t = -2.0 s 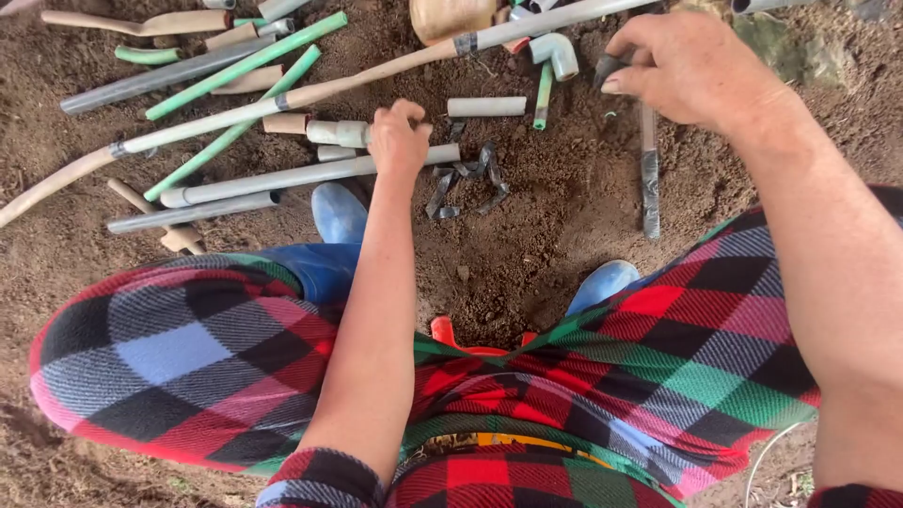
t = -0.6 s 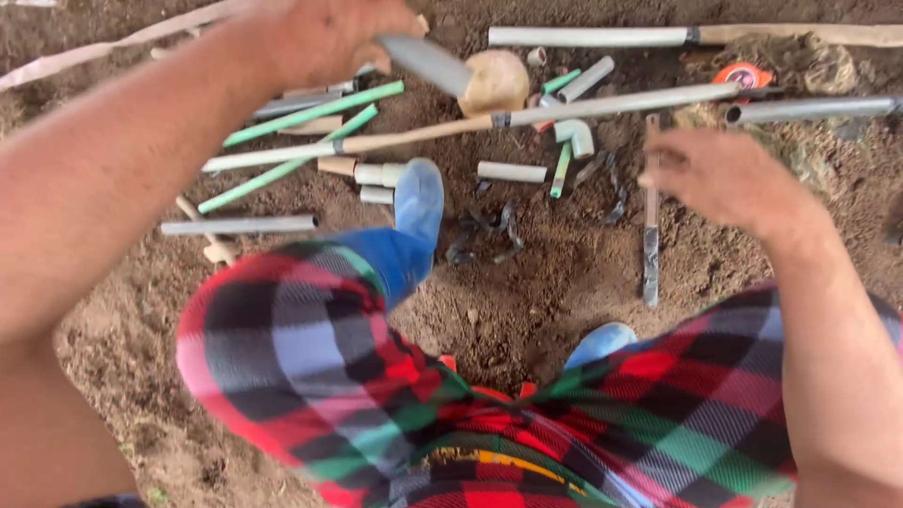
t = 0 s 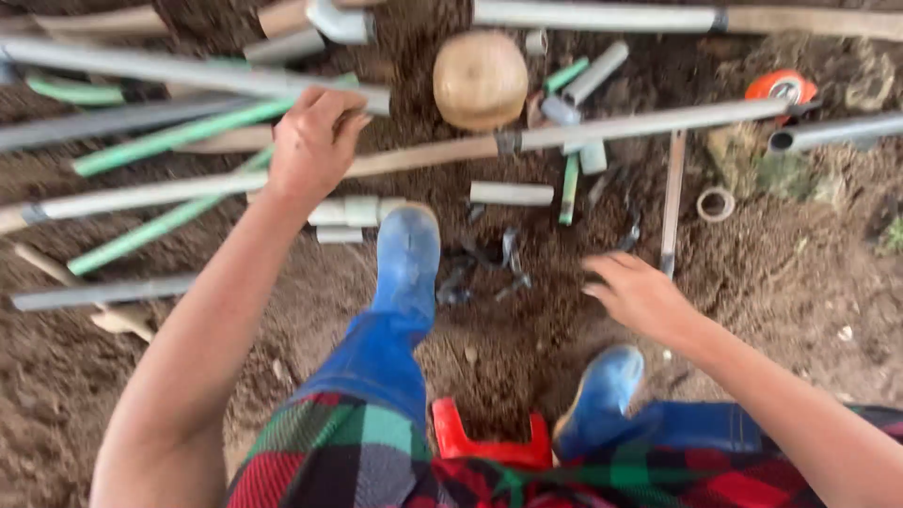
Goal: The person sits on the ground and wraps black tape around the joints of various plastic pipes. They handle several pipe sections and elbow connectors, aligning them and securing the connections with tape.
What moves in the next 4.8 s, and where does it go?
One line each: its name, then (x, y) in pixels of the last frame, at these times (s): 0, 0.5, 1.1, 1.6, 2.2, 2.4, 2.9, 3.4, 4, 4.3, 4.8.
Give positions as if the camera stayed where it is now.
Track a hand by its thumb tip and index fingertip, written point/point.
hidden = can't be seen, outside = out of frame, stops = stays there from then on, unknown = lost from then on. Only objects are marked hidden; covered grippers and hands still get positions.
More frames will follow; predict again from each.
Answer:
light grey pipe with elbow end: (190, 73) (342, 79) stops
black rubber strip: hidden (467, 212) (467, 209) (470, 199) (473, 187) (481, 193) (516, 173) (529, 174) (530, 169) (532, 174) (526, 191)
bunch of black rubber scraps: (473, 271) (470, 286) (584, 228) (604, 192) stops
left hand: (361, 117)/(360, 102) (468, 234)/(470, 231) (464, 226)/(463, 224) (479, 197)/(478, 201) (475, 199)/(481, 200) (480, 205)/(484, 206) (480, 203)/(480, 202) (489, 216)/(491, 224) (470, 193)/(469, 199) (477, 196)/(475, 202) (475, 212)/(476, 214)
right hand: (588, 290)/(585, 264) (493, 293)/(486, 293) (592, 248)/(592, 238) (507, 234)/(495, 229) (496, 205)/(505, 184) (481, 197)/(481, 185) (554, 145)/(550, 154) (576, 134)/(571, 143) (588, 142)/(593, 148) (591, 149)/(596, 155) (595, 163)/(590, 160)

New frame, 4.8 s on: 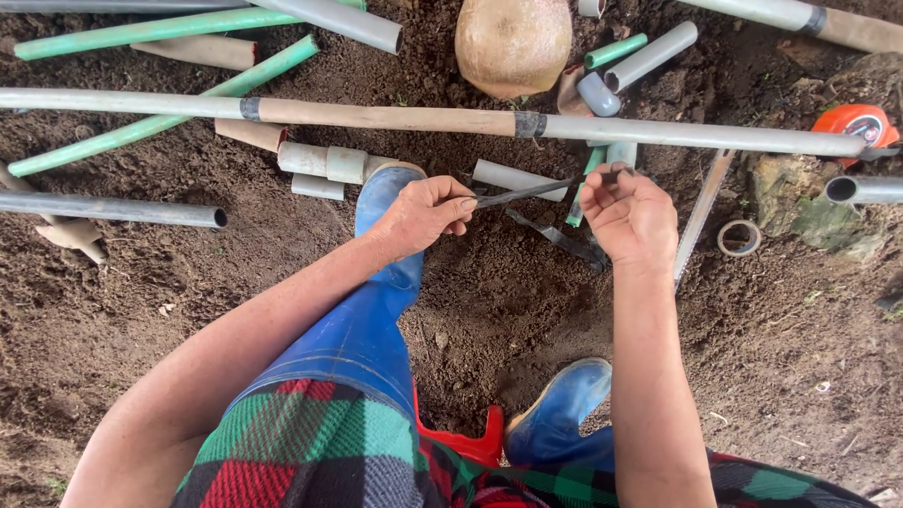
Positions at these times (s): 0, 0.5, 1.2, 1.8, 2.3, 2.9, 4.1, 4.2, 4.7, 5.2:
long taped grey and tan pipe: (384, 117) (384, 117) (384, 117) (384, 117) (384, 117) (384, 117) (288, 107) (294, 120) (268, 178) (185, 138)
short light grey pipe piece: (519, 181) (519, 181) (504, 192) (503, 204) stops
black rubber strip: (536, 190) (565, 206) (571, 209) (571, 209) (571, 209) (571, 209) (571, 209) (571, 209) hidden hidden
left hand: (475, 203)/(476, 205) (482, 229)/(484, 205) (481, 221)/(484, 212) (480, 219)/(481, 211) (478, 219)/(478, 213) (475, 219)/(478, 218) (238, 117)/(264, 87) (243, 126)/(263, 97) (219, 179)/(250, 153) (118, 169)/(127, 108)
right hand: (621, 174)/(617, 170) (646, 205)/(645, 194) (541, 210)/(535, 187) (607, 168)/(639, 149) (640, 151)/(653, 136) (520, 84)/outside (736, 188)/(753, 176) (733, 204)/(747, 189) (688, 243)/(722, 219) (466, 195)/(500, 175)

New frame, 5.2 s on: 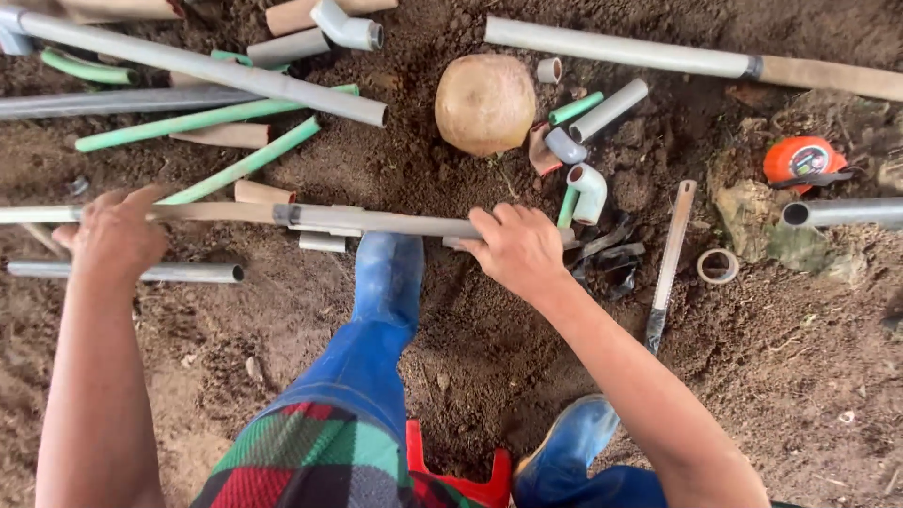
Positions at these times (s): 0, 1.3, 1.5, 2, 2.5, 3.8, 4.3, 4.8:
long taped grey and tan pipe: (212, 212) (179, 203) stops
saw blade with taped handle: (672, 264) (673, 272) (675, 269) (673, 260) (519, 169) (534, 83) (533, 76) (530, 76)
straight green pipe: (212, 117) (212, 117) (212, 117) (212, 117) (212, 117) (212, 117) (209, 124) (185, 152)
left hand: (156, 242)/(166, 192) (465, 245)/(462, 241) (467, 242)/(462, 239) (463, 236)/(459, 234) (460, 240)/(456, 233) (303, 116)/(302, 100) (274, 125)/(264, 113) (281, 141)/(272, 121)
right hand: (450, 245)/(480, 226) (646, 344)/(675, 349) (644, 355)/(672, 349) (624, 348)/(631, 338) (519, 215)/(524, 194) (508, 184)/(511, 185) (504, 177)/(512, 183) (502, 175)/(513, 181)

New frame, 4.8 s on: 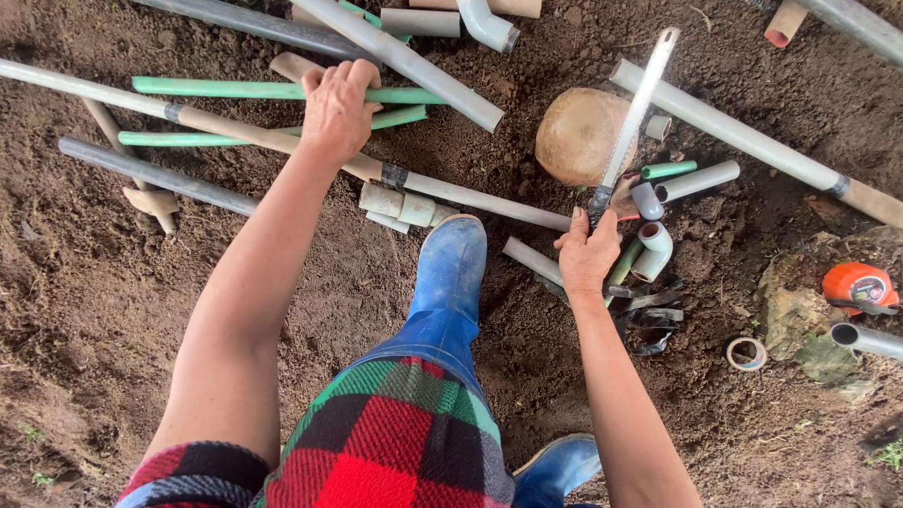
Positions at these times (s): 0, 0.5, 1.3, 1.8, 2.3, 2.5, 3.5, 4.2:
long taped grey and tan pipe: (261, 137) (261, 137) (261, 137) (261, 137) (261, 137) (261, 137) (295, 144) (291, 140)
saw blade with taped handle: (632, 124) (632, 125) (633, 122) (634, 124) (636, 133) (649, 159) (734, 232) (732, 232)
dark grey pipe: (254, 21) (254, 21) (260, 30) (334, 46) (365, 102) (374, 104) (290, 51) (290, 51)
left hand: (375, 106)/(374, 85) (346, 110)/(351, 87) (359, 78)/(359, 47) (441, 99)/(452, 86) (510, 154)/(511, 124) (524, 159)/(524, 132) (502, 222)/(503, 205) (485, 213)/(492, 195)
right hand: (579, 210)/(586, 218) (580, 209)/(586, 224) (578, 212)/(586, 226) (581, 209)/(586, 222) (586, 218)/(593, 214) (597, 244)/(612, 229) (673, 293)/(705, 288) (674, 296)/(705, 290)

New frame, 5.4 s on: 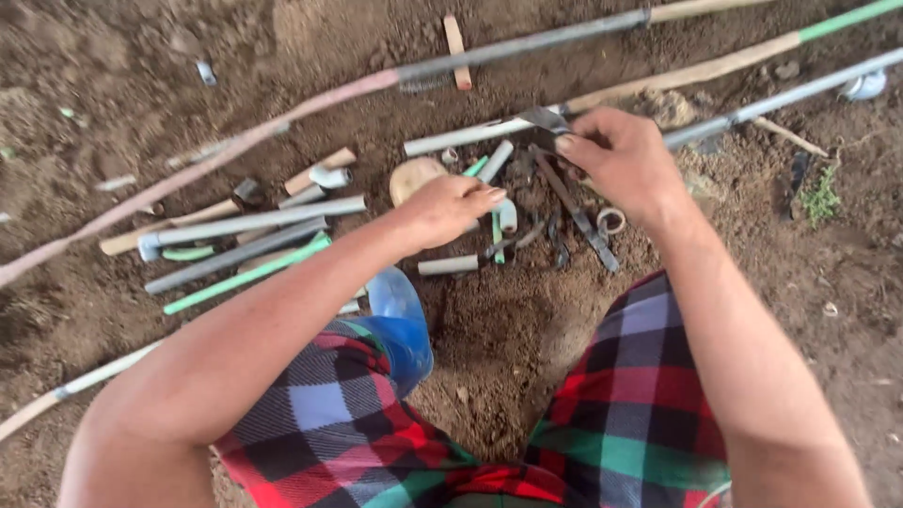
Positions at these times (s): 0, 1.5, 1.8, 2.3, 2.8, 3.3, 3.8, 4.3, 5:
black rubber strip: (543, 120) (556, 152) (558, 147) (544, 131) (555, 149) (577, 147) (584, 151) (539, 198) (505, 173)
left hand: (492, 198)/(492, 204) (543, 186)/(545, 186) (528, 194)/(533, 182) (493, 164)/(507, 153) (498, 206)/(497, 215) (493, 198)/(493, 202) (500, 194)/(491, 202) (459, 224)/(454, 196) (519, 184)/(516, 170)
right hand: (562, 156)/(567, 154) (594, 108)/(592, 112) (606, 95)/(605, 100) (604, 94)/(603, 103) (630, 94)/(620, 100) (687, 113)/(684, 93) (727, 112)/(711, 100) (589, 153)/(590, 172) (509, 166)/(501, 172)

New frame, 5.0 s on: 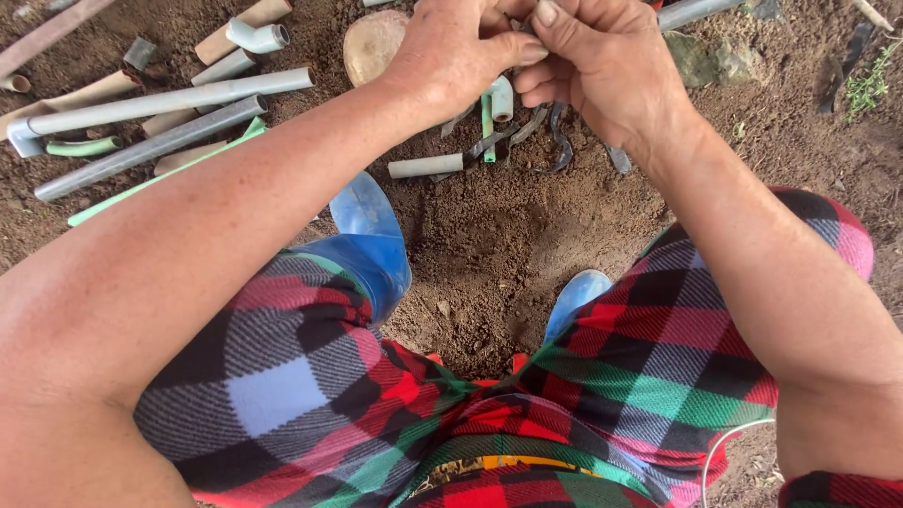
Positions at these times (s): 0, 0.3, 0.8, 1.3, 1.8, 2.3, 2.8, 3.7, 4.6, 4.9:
black rubber strip: (519, 28) (500, 12) (451, 9) outside (528, 56) (544, 110) (520, 65) (564, 67) outside outside
crumpled black rubber strip: hidden hidden (549, 133) (515, 126) (565, 66) (663, 5) (635, 26) (594, 42) outside outside
left hand: (545, 46)/(540, 23) (506, 38)/(494, 40) (465, 35)/(453, 47) (464, 25)/(456, 26) (528, 89)/(519, 96) (581, 59)/(572, 47) (557, 6)/(554, 0) (578, 30)/(594, 22) (541, 54)/(530, 60) (585, 26)/outside
right hand: (535, 13)/(521, 24) (533, 89)/(531, 90) (544, 129)/(546, 138) (505, 137)/(502, 140) (581, 67)/(570, 69) outside outside (610, 22)/outside outside outside

